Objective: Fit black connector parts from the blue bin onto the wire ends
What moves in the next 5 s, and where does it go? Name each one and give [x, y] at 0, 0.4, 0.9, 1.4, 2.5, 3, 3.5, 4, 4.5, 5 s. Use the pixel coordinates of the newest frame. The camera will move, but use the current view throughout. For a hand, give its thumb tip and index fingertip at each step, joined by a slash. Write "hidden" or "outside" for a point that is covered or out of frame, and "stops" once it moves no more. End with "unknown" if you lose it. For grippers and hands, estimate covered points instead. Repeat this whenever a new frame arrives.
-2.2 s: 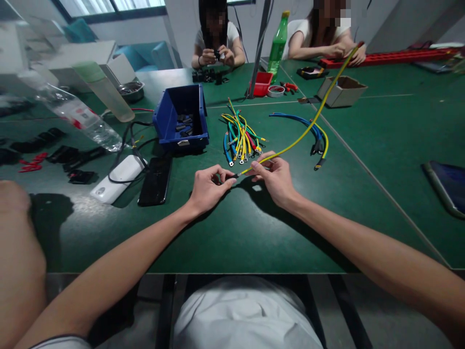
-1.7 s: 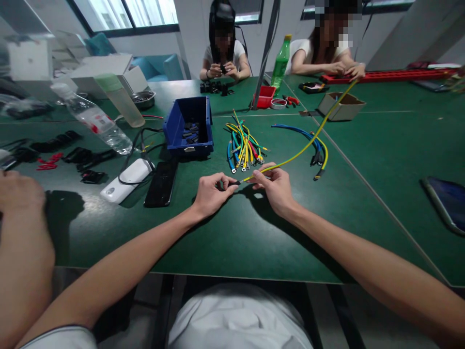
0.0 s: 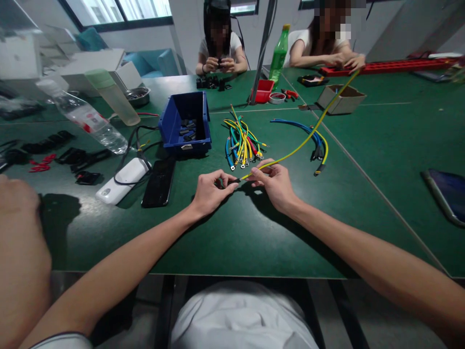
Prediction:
long yellow-green wire: [313, 132] [312, 134] [315, 134] [312, 134] [323, 134] [327, 137] [326, 139] [322, 136] [299, 150] [305, 146]
left hand: [238, 185]/[225, 190] [238, 185]/[225, 190] [237, 186]/[224, 190] [238, 186]/[225, 191] [238, 188]/[235, 185] [239, 186]/[235, 181] stops

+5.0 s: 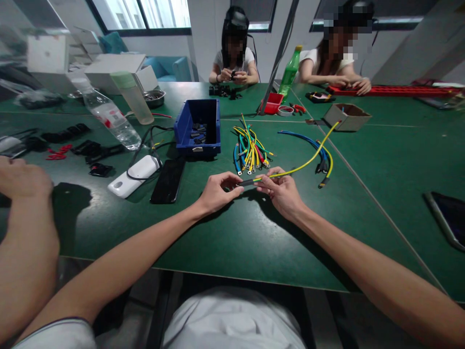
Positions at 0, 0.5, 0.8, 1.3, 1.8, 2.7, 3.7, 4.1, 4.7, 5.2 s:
long yellow-green wire: [313, 158] [321, 153] [323, 153] [327, 149] [326, 149] [322, 150] [317, 149] [321, 144] [317, 152] [325, 147]
black connector sleeve: [247, 182] [248, 180] [248, 180] [246, 182] [246, 181] [244, 183] [248, 185] [251, 188] [252, 188] [265, 186]
left hand: [244, 190]/[243, 185] [241, 184]/[244, 181] [241, 184]/[243, 181] [241, 186]/[243, 185] [244, 189]/[242, 184] [239, 183]/[241, 185] [245, 188]/[246, 185] [247, 190]/[248, 188] [250, 193]/[250, 189] [240, 180]/[243, 180]
right hand: [264, 177]/[268, 176] [265, 175]/[268, 173] [265, 175]/[266, 173] [263, 175]/[263, 173] [262, 175]/[262, 175] [260, 176]/[260, 176] [256, 176]/[262, 170] [252, 184]/[263, 174] [254, 181]/[265, 167] [265, 181]/[273, 168]

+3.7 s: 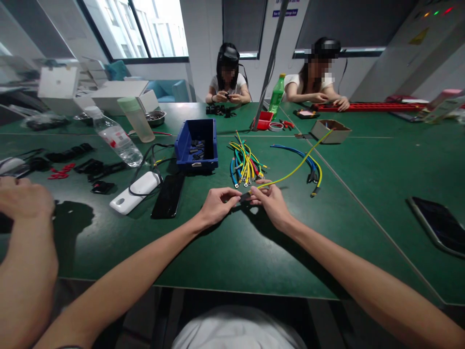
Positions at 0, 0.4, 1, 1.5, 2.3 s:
long yellow-green wire: [302, 163] [306, 158] [304, 165] [310, 160] [331, 154]
black connector sleeve: [245, 197] [247, 199] [249, 199] [261, 197] [287, 194]
left hand: [242, 200]/[243, 197] [244, 202]/[245, 200] [247, 205]/[247, 200] [237, 193]/[240, 193] [221, 183]/[221, 183]
right hand: [251, 188]/[257, 183] [248, 196]/[258, 186] [250, 193]/[260, 180] [260, 193]/[267, 180] [286, 190]/[295, 183]

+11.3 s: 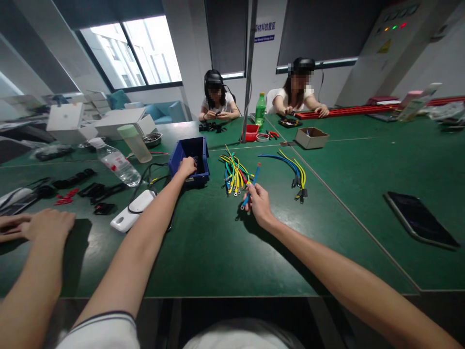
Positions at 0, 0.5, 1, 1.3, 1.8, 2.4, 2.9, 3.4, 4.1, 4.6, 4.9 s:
short blue wire: [252, 186] [254, 188] [254, 189] [253, 188] [253, 187] [249, 188] [247, 190] [247, 191] stops
black connector sleeve: hidden hidden [188, 163] [199, 174] [211, 189] [217, 201] [218, 203] stops
right hand: [249, 185]/[248, 191] [253, 184]/[250, 190] [254, 185]/[251, 191] [253, 184]/[251, 192] [250, 184]/[249, 191] [243, 186]/[250, 187] [241, 189]/[248, 189] [241, 190]/[247, 190] [238, 192]/[245, 191] stops

